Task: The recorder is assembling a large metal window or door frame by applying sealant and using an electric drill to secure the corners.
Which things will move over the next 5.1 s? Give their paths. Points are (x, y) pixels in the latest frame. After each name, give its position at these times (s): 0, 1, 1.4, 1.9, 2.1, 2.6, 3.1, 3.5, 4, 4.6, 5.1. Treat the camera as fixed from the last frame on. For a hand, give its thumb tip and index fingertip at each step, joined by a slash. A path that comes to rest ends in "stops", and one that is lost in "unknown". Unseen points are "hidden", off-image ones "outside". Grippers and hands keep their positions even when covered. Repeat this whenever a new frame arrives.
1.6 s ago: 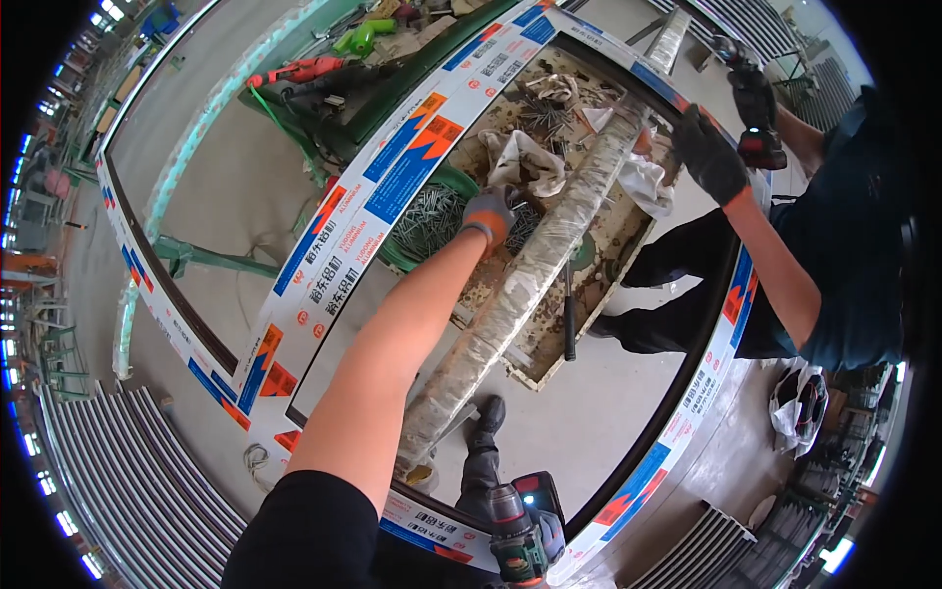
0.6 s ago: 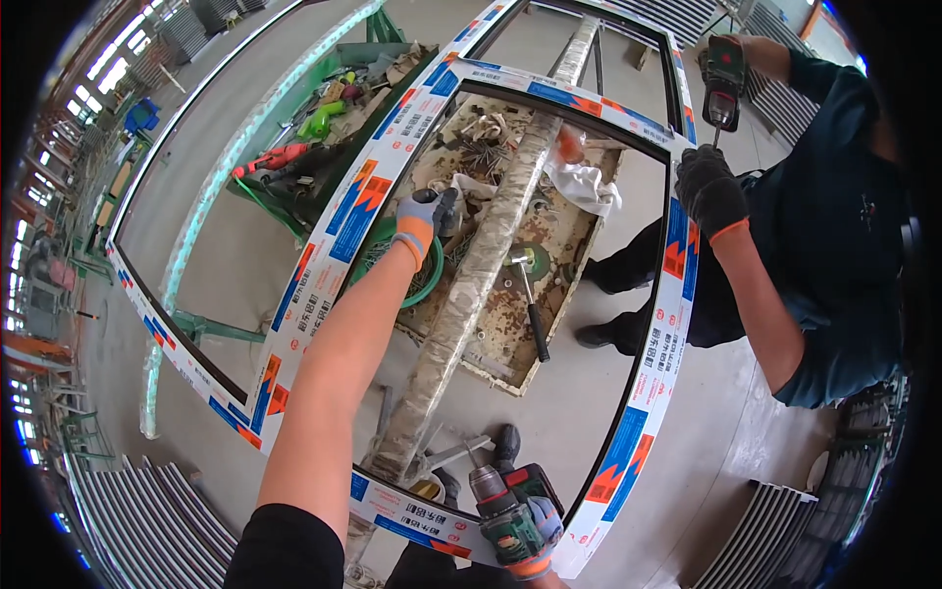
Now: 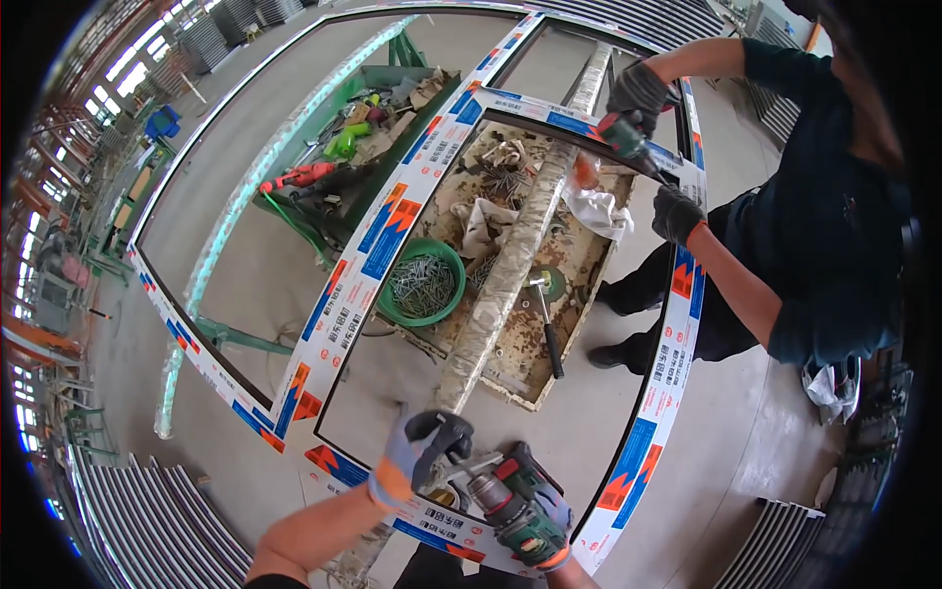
green cordless drill: (518, 515) (497, 519) (503, 518) (550, 461) (482, 430) (435, 432) (429, 424) (428, 419) (428, 421) (428, 420) (419, 415)
metal screw: hidden (382, 446) (399, 435) (490, 323) (438, 343) (355, 374) (345, 375) (345, 376) (349, 383) (348, 385) hidden
left hand: (459, 423)/(465, 429) (393, 452)/(411, 463) (401, 445)/(423, 454) (314, 349)/(335, 345) (357, 284)/(351, 241) (380, 301)/(400, 254) (373, 299)/(393, 251) (376, 306)/(394, 252) (370, 319)/(398, 270) (370, 321)/(398, 271) (365, 313)/(394, 270)
right hand: (497, 525)/(508, 504) (468, 533)/(475, 497) (468, 521)/(474, 489) (472, 468)/(482, 446) (453, 455)/(446, 433) (413, 447)/(402, 436) (406, 442)/(393, 433) (405, 437)/(394, 432) (398, 441)/(395, 440) (394, 439)/(395, 441) (382, 432)/(384, 438)

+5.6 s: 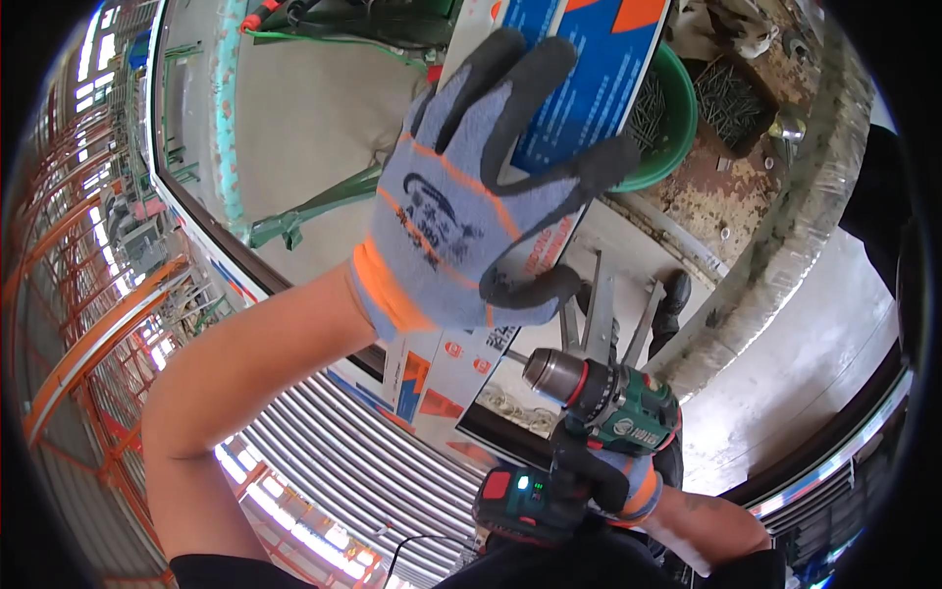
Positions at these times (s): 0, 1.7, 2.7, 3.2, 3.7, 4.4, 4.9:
green cordless drill: (620, 409) (586, 410) (602, 417) (602, 400) (592, 429) (599, 498) (526, 555)
large metal window frame with printed film: (577, 81) (674, 127) (614, 113) (591, 111) (598, 116) (607, 122) (588, 93)
left hand: (529, 257)/(610, 157) (556, 262)/(595, 129) (560, 272)/(615, 150) (528, 258)/(598, 151) (550, 268)/(607, 149) (570, 247)/(609, 138) (553, 247)/(586, 119)
right hand: (563, 450)/(559, 439) (553, 464)/(542, 434) (549, 454)/(544, 434) (553, 454)/(539, 433) (532, 464)/(526, 439) (558, 495)/(541, 486) (530, 552)/(519, 534)

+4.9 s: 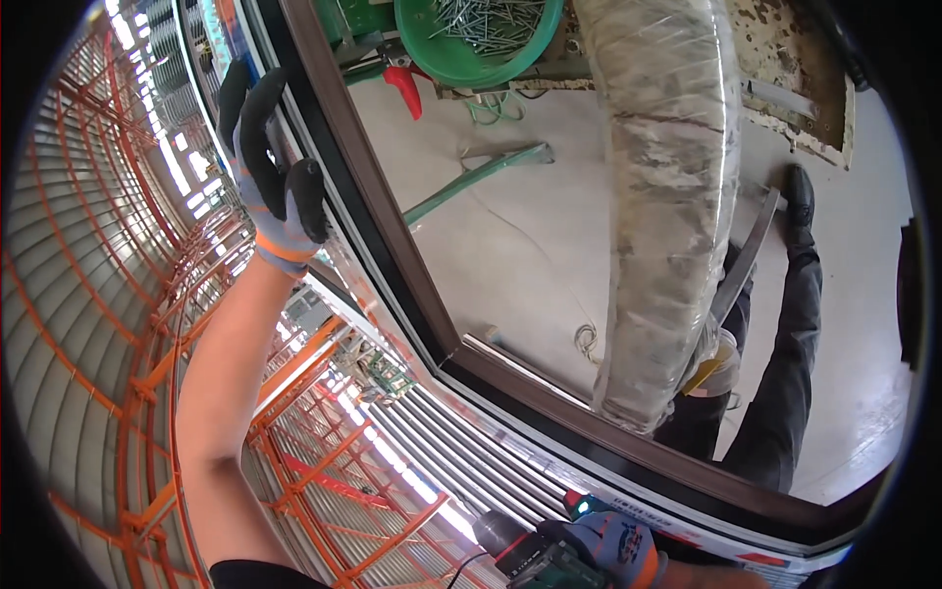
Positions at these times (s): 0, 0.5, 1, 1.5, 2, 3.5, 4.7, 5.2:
green cordless drill: (548, 562) (540, 558) (521, 561) (600, 542) (686, 506) (375, 539) outside outside
large metal window frame with printed film: (258, 59) (256, 62) (248, 64) (302, 57) (242, 80) (149, 139) stops
left hand: (308, 155)/(277, 66) (293, 153)/(265, 66) (297, 158)/(264, 63) (312, 146)/(270, 72) (334, 117)/(273, 55) (338, 96)/(328, 30) (332, 120)/(315, 63) (379, 71)/(355, 7)
right hand: (556, 560)/(546, 533) (566, 545)/(556, 528) (561, 535)/(549, 524) unknown

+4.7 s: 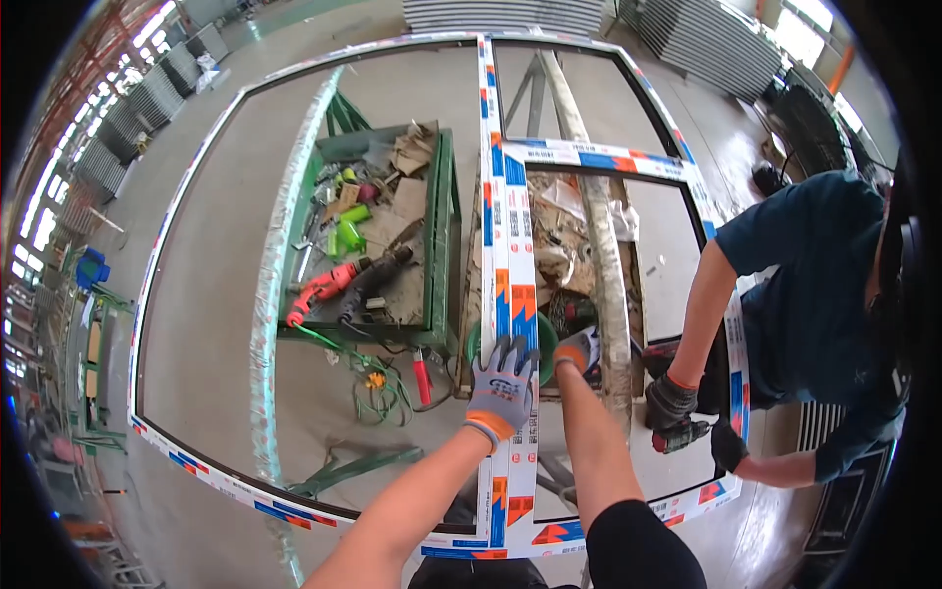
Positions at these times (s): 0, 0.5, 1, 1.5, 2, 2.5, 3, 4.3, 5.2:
green cordless drill: (574, 314) (612, 347) stops
large metal window frame with printed film: (514, 312) (514, 312) (550, 349) (557, 339) (553, 340) (555, 340) (551, 342) (520, 361) (524, 358)
left hand: (532, 384)/(533, 352) (565, 375)/(567, 344) (394, 477)/(379, 453) (342, 466)/(337, 453) (342, 472)/(338, 459) (342, 472)/(340, 461) (341, 473)/(338, 461) (361, 478)/(355, 465) (362, 477)/(355, 464)
right hand: (574, 338)/(594, 328) (571, 488)/(577, 466) (559, 496)/(570, 475) (563, 491)/(580, 471) (560, 494)/(577, 475) (558, 496)/(575, 476) (556, 495)/(573, 475) (576, 487)/(587, 468) (576, 489)/(585, 469)

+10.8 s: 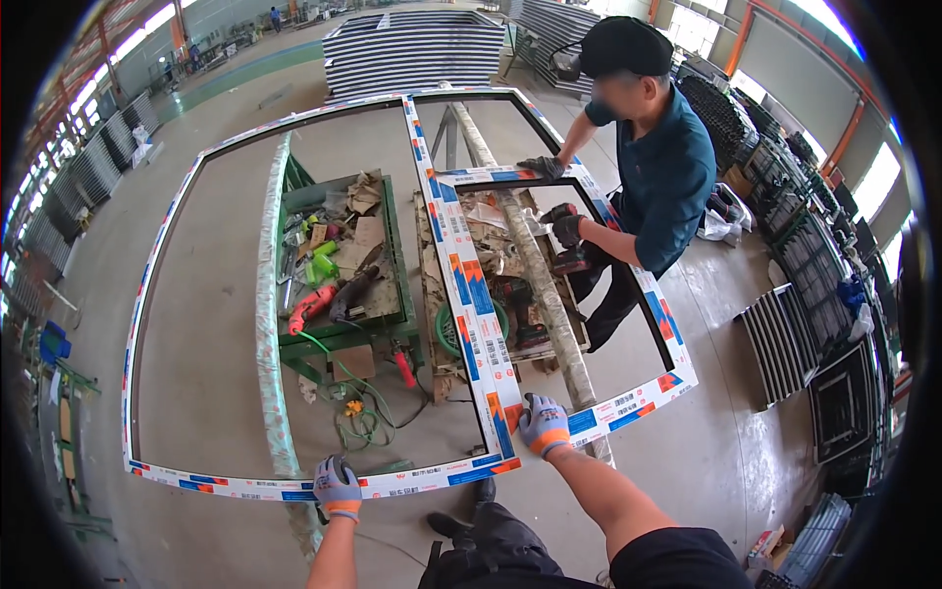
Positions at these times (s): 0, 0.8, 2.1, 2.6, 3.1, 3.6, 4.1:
large metal window frame with printed film: (471, 284) (462, 288) (468, 284) (468, 284) (479, 282) (479, 282) (447, 247)
left hand: (345, 468)/(337, 459) (340, 468)/(325, 461) (401, 569)/(387, 573) (385, 558)/(375, 560) (351, 502)/(364, 493) (338, 492)/(356, 469) (303, 515)/(306, 493)

